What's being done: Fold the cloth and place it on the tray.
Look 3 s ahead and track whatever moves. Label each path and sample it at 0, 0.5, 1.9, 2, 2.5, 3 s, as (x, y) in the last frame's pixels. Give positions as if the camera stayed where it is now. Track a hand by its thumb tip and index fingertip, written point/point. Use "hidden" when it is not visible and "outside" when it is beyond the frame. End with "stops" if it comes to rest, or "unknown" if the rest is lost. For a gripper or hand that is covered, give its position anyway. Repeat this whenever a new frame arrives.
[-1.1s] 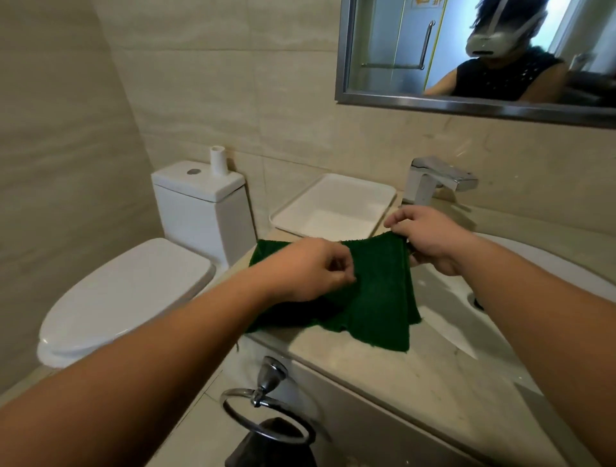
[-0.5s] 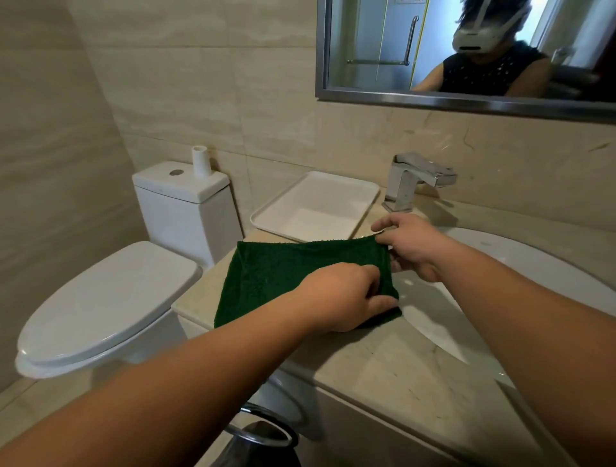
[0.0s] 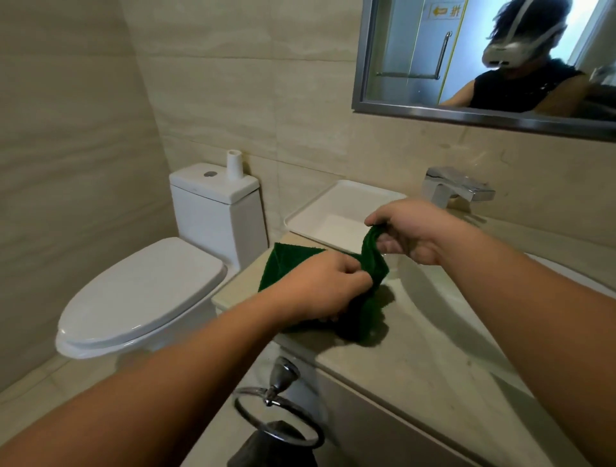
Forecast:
green cloth: (346, 291) (302, 294) (311, 287) (312, 288) (339, 213) (348, 232)
left hand: (368, 279)/(360, 298) (268, 308)/(294, 279) (305, 291)/(308, 260) (312, 308)/(308, 257) (325, 213)/(341, 185) (344, 237)/(346, 219)
right hand: (369, 224)/(370, 224) (313, 242)/(303, 239) (313, 282)/(328, 271) (314, 285)/(326, 278) (353, 207)/(359, 207) (353, 235)/(356, 235)

